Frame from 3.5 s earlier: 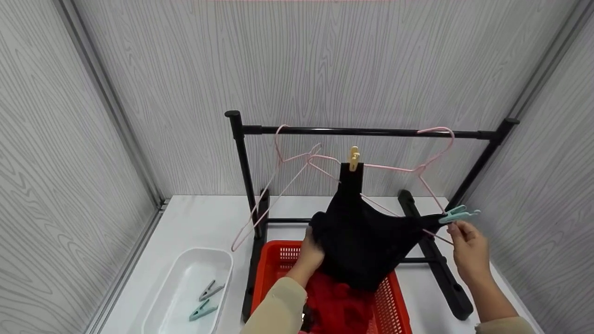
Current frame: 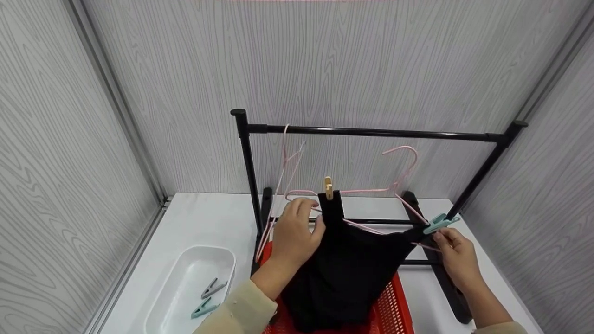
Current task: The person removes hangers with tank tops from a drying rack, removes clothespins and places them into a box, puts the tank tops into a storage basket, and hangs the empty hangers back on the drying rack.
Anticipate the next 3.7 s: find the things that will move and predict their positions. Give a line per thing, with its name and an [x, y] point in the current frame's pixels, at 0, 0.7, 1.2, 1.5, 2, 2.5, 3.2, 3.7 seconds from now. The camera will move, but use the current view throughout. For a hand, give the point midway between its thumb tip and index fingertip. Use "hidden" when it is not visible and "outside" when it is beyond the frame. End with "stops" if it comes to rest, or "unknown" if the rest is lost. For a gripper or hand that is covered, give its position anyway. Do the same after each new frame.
yellow clothespin: hidden [327, 188] [326, 189] [325, 193] [324, 194] [318, 197] [299, 199] [262, 207]

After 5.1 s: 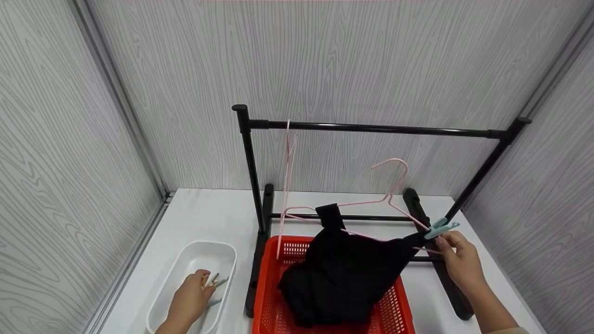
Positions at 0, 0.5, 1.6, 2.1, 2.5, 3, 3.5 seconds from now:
pink wire hanger: [387, 199] [388, 200] [388, 200] [388, 200] [388, 201] [386, 199] [397, 179]
black tank top: [343, 275] [344, 274] [343, 274] [343, 274] [345, 275] [352, 278] [362, 280]
yellow clothespin: [206, 281] [207, 292] hidden hidden hidden [196, 306] [196, 306]
left hand: [208, 275] [206, 288] [227, 250] [276, 222] [322, 209] [359, 202] [391, 197]

